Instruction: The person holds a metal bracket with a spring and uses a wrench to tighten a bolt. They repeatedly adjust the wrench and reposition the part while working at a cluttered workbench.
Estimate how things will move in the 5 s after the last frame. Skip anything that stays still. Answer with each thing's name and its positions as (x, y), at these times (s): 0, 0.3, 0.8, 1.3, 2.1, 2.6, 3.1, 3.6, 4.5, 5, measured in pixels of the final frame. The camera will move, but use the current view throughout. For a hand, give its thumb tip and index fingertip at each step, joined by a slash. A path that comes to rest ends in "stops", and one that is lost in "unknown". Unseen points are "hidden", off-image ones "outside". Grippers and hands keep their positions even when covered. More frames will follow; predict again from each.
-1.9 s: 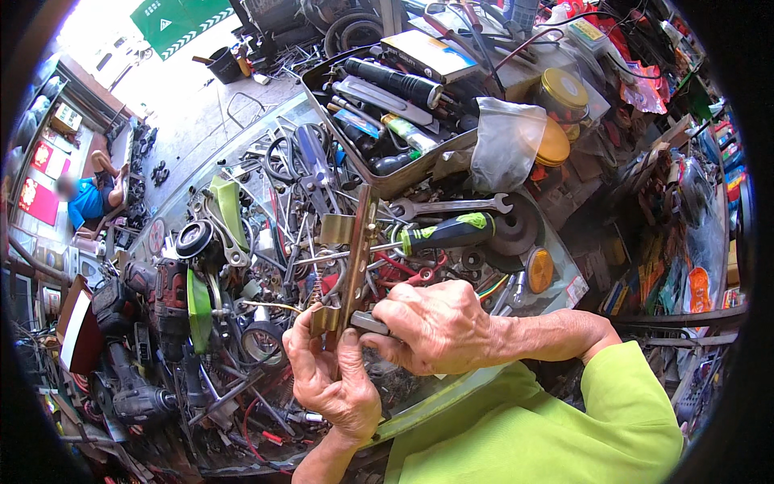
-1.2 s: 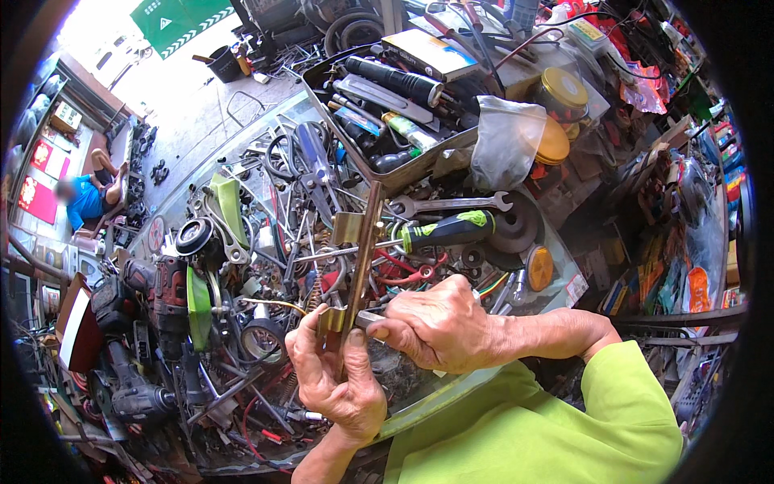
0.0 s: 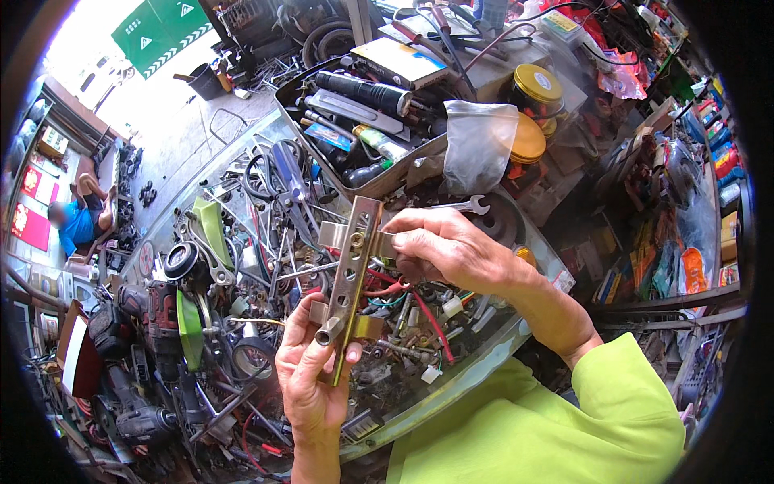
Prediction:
perforated metal bracket with clips: (350, 286) (350, 287) (350, 288) (388, 294) (330, 317) (324, 320) (321, 325) (313, 308) (301, 308) (329, 318)
left hand: (323, 338)/(314, 295) (333, 330)/(323, 297) (317, 336)/(336, 300) (319, 316)/(387, 302) (286, 303)/(343, 296) (274, 308)/(322, 306) (270, 311)/(317, 305) (260, 312)/(310, 281) (256, 307)/(280, 275) (303, 312)/(317, 276)
right hand: (398, 237)/(389, 246) (383, 236)/(381, 263) (382, 233)/(373, 260) (388, 224)/(386, 257) (362, 371)/(369, 330) (366, 381)/(362, 323) (360, 385)/(360, 334) (359, 368)/(354, 345) (385, 264)/(390, 251) (388, 244)/(395, 233)

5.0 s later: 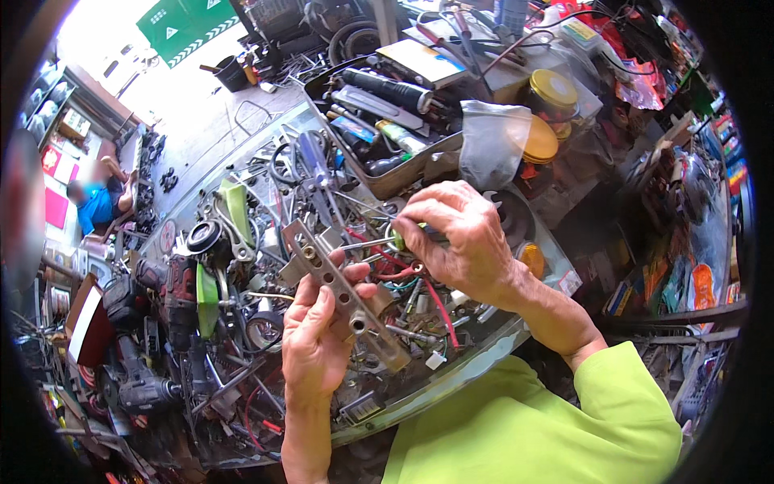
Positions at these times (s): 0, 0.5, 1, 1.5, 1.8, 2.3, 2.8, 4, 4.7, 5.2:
perforated metal bracket with clips: (343, 295) (358, 310) (336, 315) (331, 297) (326, 303) (333, 299) (327, 300) (307, 278) (307, 304) (317, 314)
file with green and black handle: (403, 237) (404, 235) (382, 296) (358, 329) (362, 307) (365, 271) (342, 312) (402, 189) (396, 209) (378, 264)
left hand: (319, 287)/(335, 255) (353, 334)/(361, 270) (345, 325)/(351, 316) (350, 318)/(349, 297) (346, 313)/(342, 287) (347, 322)/(336, 279) (335, 313)/(339, 289) (258, 291)/(299, 254) (300, 306)/(296, 285) (282, 304)/(303, 271)
right hand: (404, 228)/(411, 219) (433, 240)/(433, 216) (429, 307)/(417, 280) (410, 324)/(398, 299) (402, 319)/(396, 292) (400, 289)/(393, 260) (397, 318)/(380, 300) (417, 222)/(425, 204) (409, 246)/(421, 221) (387, 294)/(389, 259)

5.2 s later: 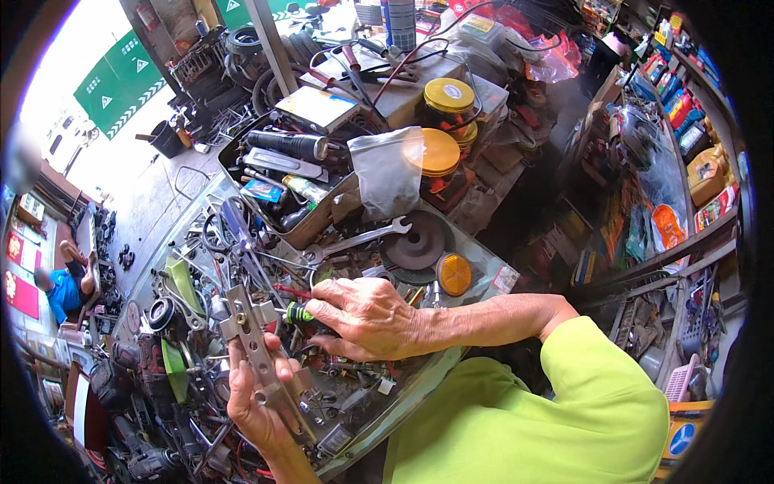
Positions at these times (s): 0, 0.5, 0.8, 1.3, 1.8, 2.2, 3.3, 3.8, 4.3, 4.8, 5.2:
perforated metal bracket with clips: (264, 365) (273, 366) (281, 369) (286, 368) (289, 364) (293, 362) (300, 371) (333, 378) (321, 375) (315, 371) (323, 378)
silver open-ended wrench: (358, 240) (347, 245) (348, 231) (330, 283) (332, 294) (329, 307) (340, 293) (346, 274) (343, 273) (336, 275) (333, 280)
left hand: (232, 362)/(243, 331) (213, 369)/(252, 327) (217, 365)/(262, 326) (251, 359)/(275, 331) (260, 357)/(270, 328) (264, 355)/(274, 325) (275, 358)/(293, 333) (316, 366)/(335, 340) (301, 362)/(319, 338) (291, 360)/(286, 315) (297, 366)/(297, 329)
right hand: (323, 335)/(315, 305) (378, 251)/(374, 238) (367, 235)/(368, 226) (330, 273)/(313, 275) (337, 292)/(313, 285) (336, 305)/(309, 297) (338, 293)/(317, 296) (341, 263)/(341, 295) (335, 259)/(330, 288) (330, 260)/(324, 282) (324, 266)/(322, 294)

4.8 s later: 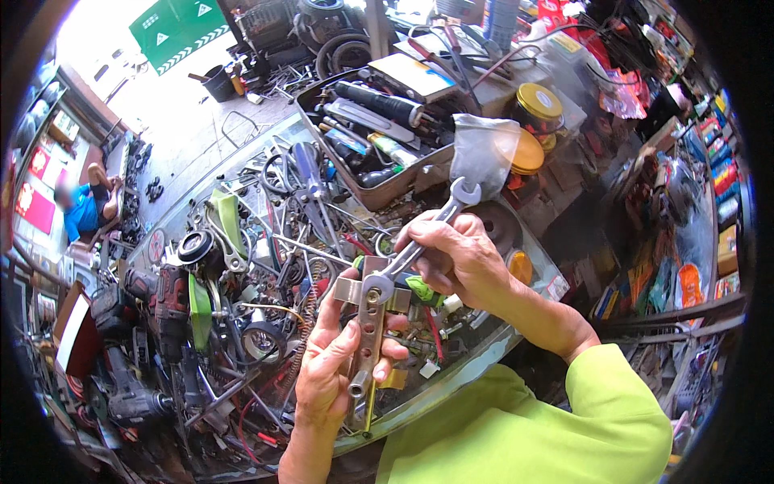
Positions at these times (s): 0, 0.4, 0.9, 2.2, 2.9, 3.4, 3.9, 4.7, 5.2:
perforated metal bracket with clips: (368, 339) (374, 348) (381, 351) (349, 337) (353, 321) (349, 334) (366, 348) (359, 347) (351, 344)
silver open-ended wrench: (421, 242) (418, 246) (421, 245) (482, 235) (459, 242) (421, 261) (429, 264) (416, 266) (415, 281)
left hand: (347, 323)/(347, 274) (353, 331)/(356, 291) (366, 332)/(369, 291) (316, 311)/(334, 283) (309, 301)/(334, 270) (308, 305)/(354, 298) (325, 317)/(373, 318) (318, 315)/(364, 317) (309, 308)/(355, 315)
right hand: (417, 225)/(403, 247) (413, 230)/(400, 259) (415, 229)/(406, 261) (481, 197)/(464, 235) (461, 203)/(441, 241) (426, 251)/(400, 254) (432, 252)/(403, 264) (423, 251)/(396, 263) (417, 273)/(389, 273)

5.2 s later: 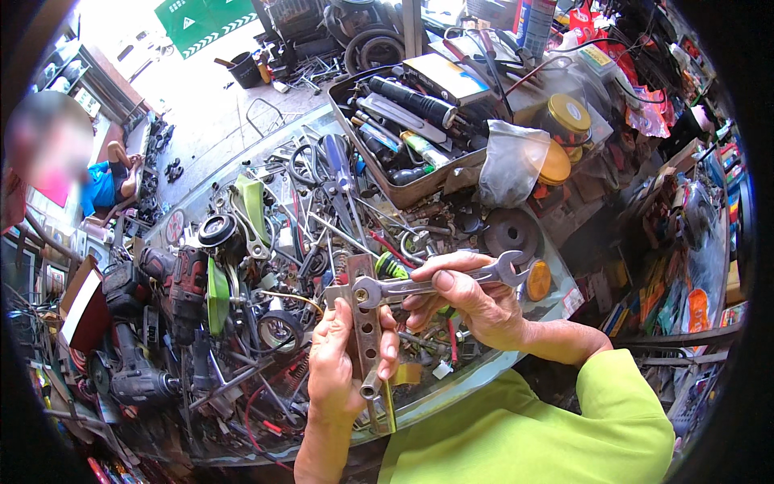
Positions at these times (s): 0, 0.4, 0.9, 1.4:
perforated metal bracket with clips: (369, 340) (338, 312) (366, 295) (376, 295)
silver open-ended wrench: (439, 282) (467, 259) (452, 291) (454, 282)
left hand: (330, 301)/(376, 311) (288, 278)/(321, 263) (330, 275)/(357, 247) (362, 312)/(358, 248)
right hand: (442, 274)/(413, 272) (475, 260)/(431, 246) (422, 295)/(407, 287) (431, 295)/(421, 293)

